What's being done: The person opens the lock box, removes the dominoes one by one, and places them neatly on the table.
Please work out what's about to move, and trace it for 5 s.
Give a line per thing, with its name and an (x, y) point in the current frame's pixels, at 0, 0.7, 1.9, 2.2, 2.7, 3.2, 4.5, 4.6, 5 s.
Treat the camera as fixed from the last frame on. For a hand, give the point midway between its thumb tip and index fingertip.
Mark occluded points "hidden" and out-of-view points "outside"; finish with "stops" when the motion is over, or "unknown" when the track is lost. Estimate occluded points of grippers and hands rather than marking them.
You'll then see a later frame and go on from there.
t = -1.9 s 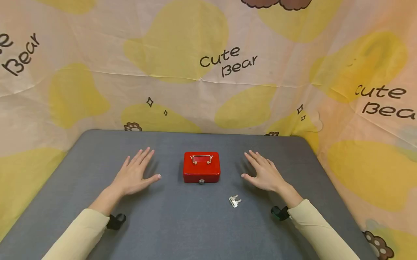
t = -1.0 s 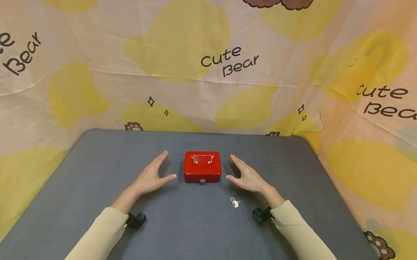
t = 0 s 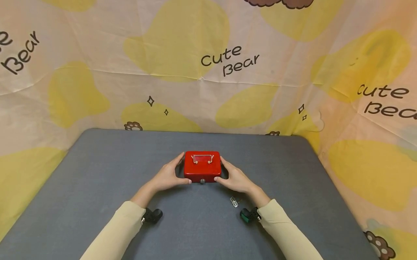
right hand: (215, 167) (215, 167) (217, 166) (217, 165) (218, 164) (221, 166) (214, 161) stops

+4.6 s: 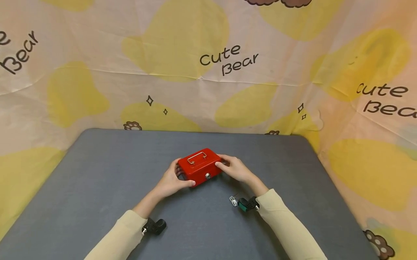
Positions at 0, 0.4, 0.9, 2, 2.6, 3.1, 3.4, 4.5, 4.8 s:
right hand: (212, 160) (210, 159) (209, 157) (211, 157) (220, 167) (226, 181) (229, 189) (234, 203) (234, 203)

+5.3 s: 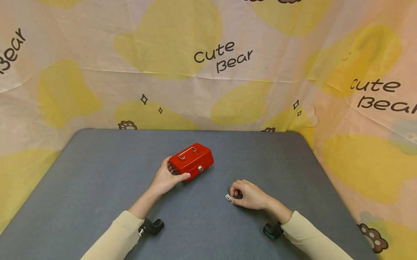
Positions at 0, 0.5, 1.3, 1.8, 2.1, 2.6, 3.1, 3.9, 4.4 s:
bunch of small silver keys: (230, 198) (228, 197) (228, 190) (227, 189) (226, 186) (224, 186) (223, 184) (225, 175) (221, 167)
right hand: (231, 200) (230, 199) (230, 194) (227, 189) (226, 186) (224, 186) (223, 183) (224, 176) (220, 169)

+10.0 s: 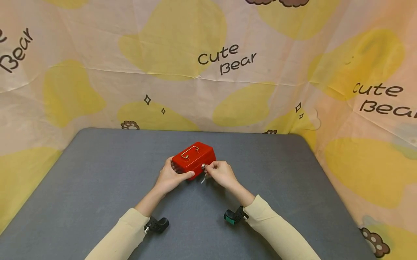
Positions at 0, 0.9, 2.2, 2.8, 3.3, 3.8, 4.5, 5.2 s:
red metal lock box: (194, 160) hidden (194, 160) (193, 160) (194, 160) (194, 161) (197, 165) (203, 169)
bunch of small silver keys: (205, 172) (205, 171) (206, 170) (206, 170) (207, 170) (206, 171) (208, 175) (210, 184)
right hand: (203, 170) (202, 171) (214, 161) (210, 155) (207, 154) (205, 155) (208, 161) (215, 167)

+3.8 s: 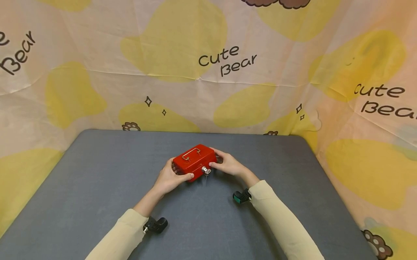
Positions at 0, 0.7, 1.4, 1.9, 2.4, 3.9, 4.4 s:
red metal lock box: (195, 162) (198, 166) (204, 170) (206, 173) stops
bunch of small silver keys: (207, 172) (208, 177) (211, 186) (210, 191) (208, 193) (205, 199) (206, 199)
left hand: (183, 166) (186, 168) (188, 171) (188, 173) stops
right hand: (206, 157) (209, 162) (216, 168) (219, 173) (218, 174) (218, 178) (219, 177)

